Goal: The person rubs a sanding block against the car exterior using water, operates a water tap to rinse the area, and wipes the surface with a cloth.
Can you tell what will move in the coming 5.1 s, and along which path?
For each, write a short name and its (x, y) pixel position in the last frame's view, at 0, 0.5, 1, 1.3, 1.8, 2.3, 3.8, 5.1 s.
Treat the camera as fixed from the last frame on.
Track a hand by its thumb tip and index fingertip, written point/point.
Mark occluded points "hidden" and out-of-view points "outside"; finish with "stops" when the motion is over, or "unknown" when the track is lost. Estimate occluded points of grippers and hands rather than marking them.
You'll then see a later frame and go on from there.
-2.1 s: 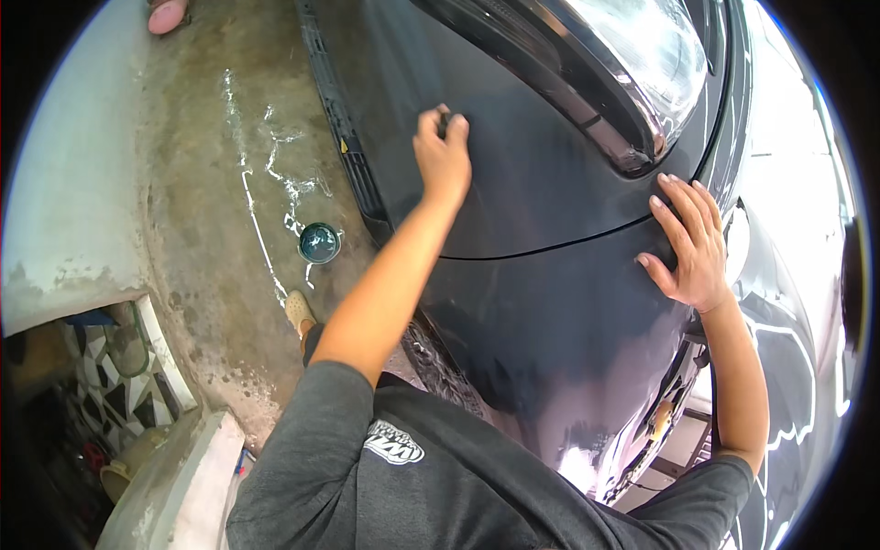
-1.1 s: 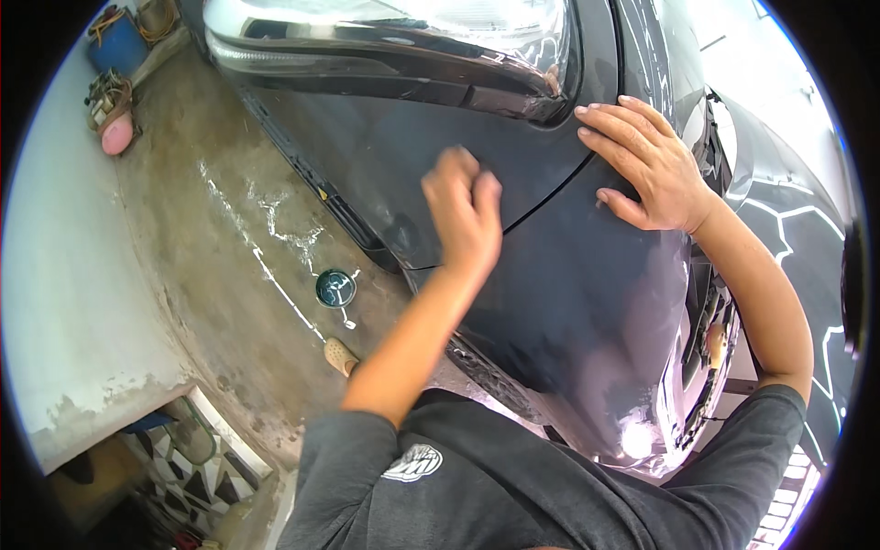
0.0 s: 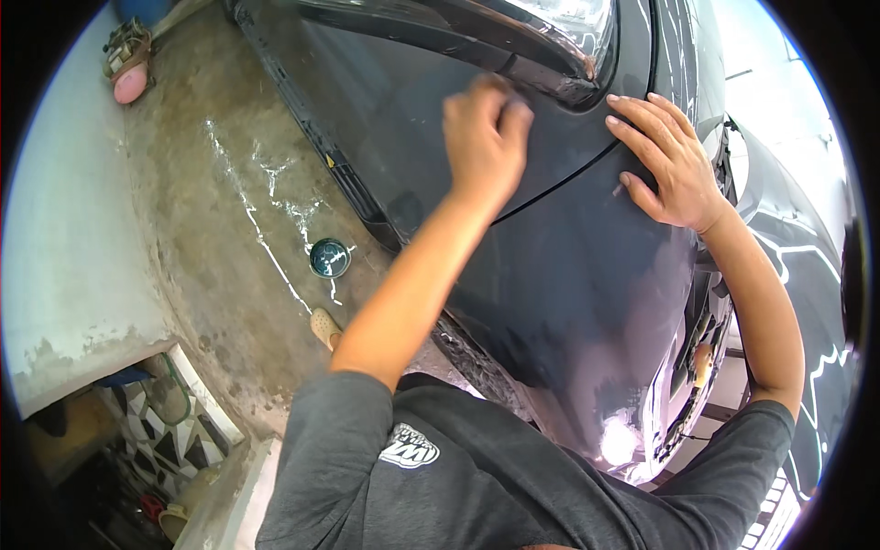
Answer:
dark rectangular sanding block: (503, 100) (533, 130) (550, 140) (513, 136) (467, 158) (430, 137) (430, 187) (141, 280)
black sandpaper sheet: (503, 100) (533, 130) (550, 140) (513, 136) (467, 158) (430, 137) (430, 187) (138, 280)
left hand: (525, 112)/(513, 94) (549, 134)/(531, 109) (561, 146)/(547, 121) (533, 141)/(515, 119) (486, 155)/(464, 140) (444, 131)/(423, 123) (435, 189)/(418, 174) (114, 282)/(109, 266)
right hand: (639, 170)/(613, 116) (640, 174)/(628, 137) (636, 160)/(630, 121) (637, 156)/(632, 120) (646, 164)/(636, 132) (652, 158)/(638, 124) (670, 164)/(653, 127) (126, 264)/(136, 279)

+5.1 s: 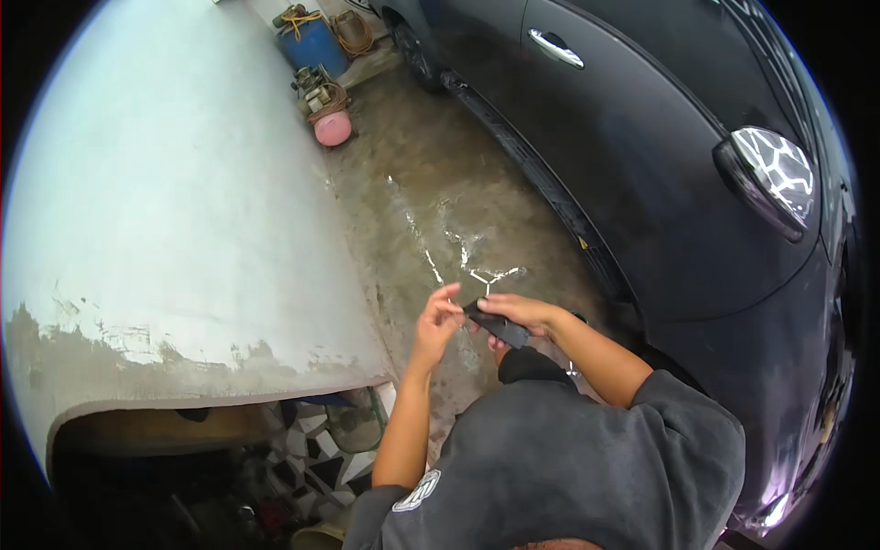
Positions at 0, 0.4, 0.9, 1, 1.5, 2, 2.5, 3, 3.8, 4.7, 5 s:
dark rectangular sanding block: (499, 324) (503, 207) (513, 133) (519, 128) (531, 124) (596, 178) (641, 243) (678, 253) (680, 288) (552, 298) (541, 305)
black sandpaper sheet: (495, 323) (445, 186) (512, 131) (518, 127) (531, 124) (596, 178) (641, 243) (678, 253) (680, 288) (552, 298) (556, 286)
left hand: (461, 319)/(458, 303) (429, 180)/(427, 178) (499, 127)/(507, 127) (507, 122)/(516, 124) (529, 121)/(540, 123) (592, 174)/(596, 176) (666, 148)/(681, 160) (685, 131)/(710, 157) (684, 132)/(716, 161) (552, 287)/(553, 292) (557, 273)/(554, 270)
right hand: (481, 306)/(476, 322) (499, 195)/(494, 189) (507, 134)/(523, 119) (511, 129)/(530, 116) (527, 123)/(551, 120) (580, 172)/(603, 178) (642, 237)/(645, 252) (678, 253)/(679, 270) (679, 280)/(677, 298) (554, 304)/(549, 314) (548, 307)/(542, 319)

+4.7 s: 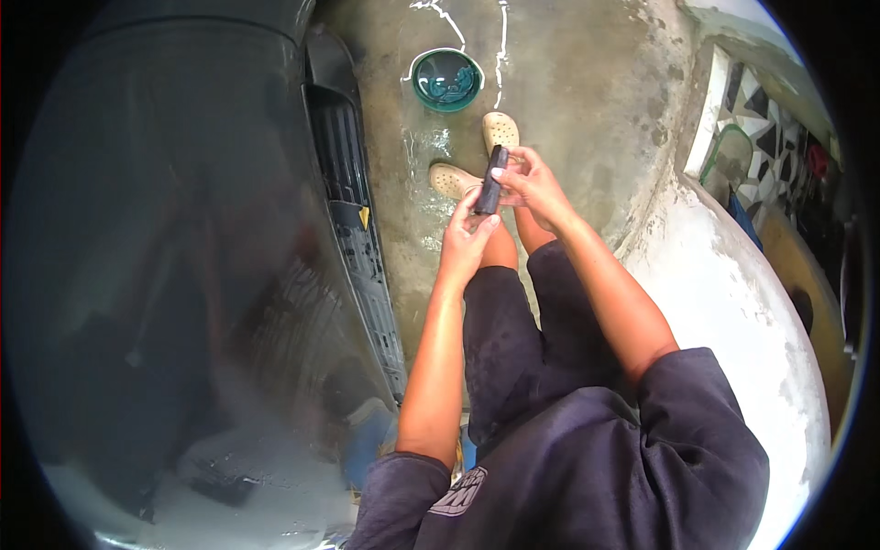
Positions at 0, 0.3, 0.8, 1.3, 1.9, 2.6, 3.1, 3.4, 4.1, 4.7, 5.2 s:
dark rectangular sanding block: (491, 181) (520, 184) (495, 163) hidden hidden hidden hidden hidden hidden hidden hidden
black sandpaper sheet: (491, 181) (459, 189) hidden hidden hidden hidden hidden hidden hidden hidden hidden
small green water bucket: (445, 80) (445, 80) (445, 80) (444, 79) (598, 64) outside hidden hidden hidden hidden hidden
left hand: (486, 209)/(479, 188) (448, 213)/(448, 218) (398, 187)/(402, 185) (528, 212)/(527, 212) (506, 104)/(490, 104) outside unknown
right hand: (496, 173)/(501, 150) (515, 177)/(523, 152) (480, 153)/(493, 139) (474, 79)/(480, 73) (615, 95)/(610, 94) outside outside outside unknown

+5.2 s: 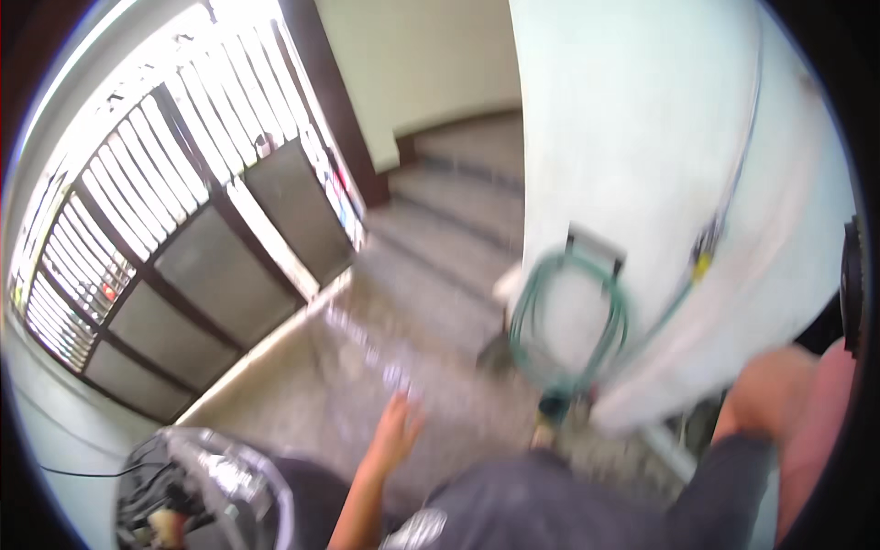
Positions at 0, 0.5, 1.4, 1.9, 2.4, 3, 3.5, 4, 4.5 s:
green garden hose: (568, 320) (568, 320) (568, 320) (608, 302) (635, 293) (597, 313) (597, 323) stops
bunch of keys with black car fob: (703, 245) (703, 245) (703, 245) (703, 245) (703, 245) (723, 252) (722, 248) (739, 246) (752, 218)
left hand: (436, 416)/(433, 394) (474, 442)/(475, 423) (580, 340)/(581, 326) (638, 324)/(640, 323) (613, 293)/(622, 289) (544, 374)/(552, 369) (539, 384)/(543, 385) stops

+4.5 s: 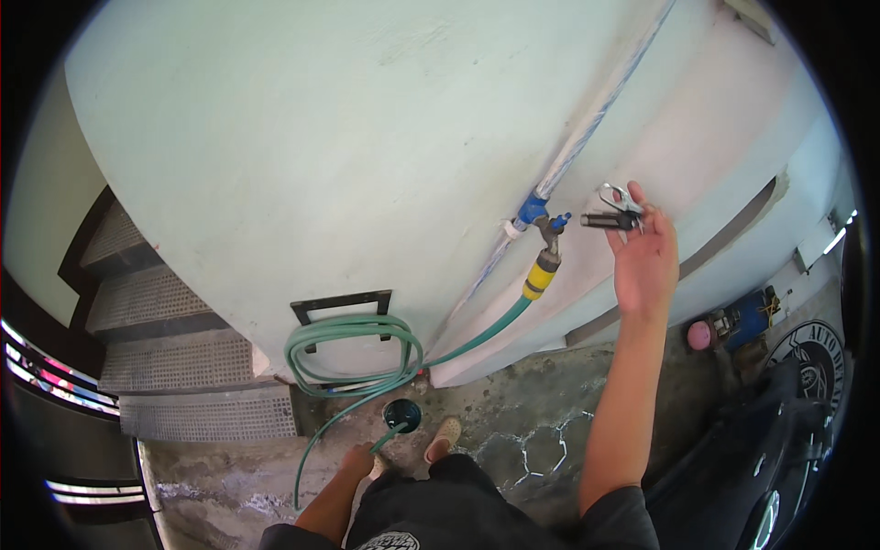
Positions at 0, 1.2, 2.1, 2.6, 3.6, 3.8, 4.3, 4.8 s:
bunch of keys with black car fob: (615, 214) (609, 253) (608, 162) hidden hidden hidden hidden hidden
left hand: (372, 453)/(374, 446) (381, 449)/(384, 439) (395, 453)/(393, 447) (406, 460)/(403, 452) (400, 462)/(397, 454) (400, 462)/(399, 453) (397, 462)/(397, 452) (402, 457)/(402, 445)
right hand: (657, 206)/(643, 212) (571, 226)/(575, 233) (581, 216)/(567, 211) (551, 170)/(525, 162) (560, 162)/(532, 158) (563, 159)/(535, 155) (560, 152)/(535, 148) (559, 145)/(533, 142)

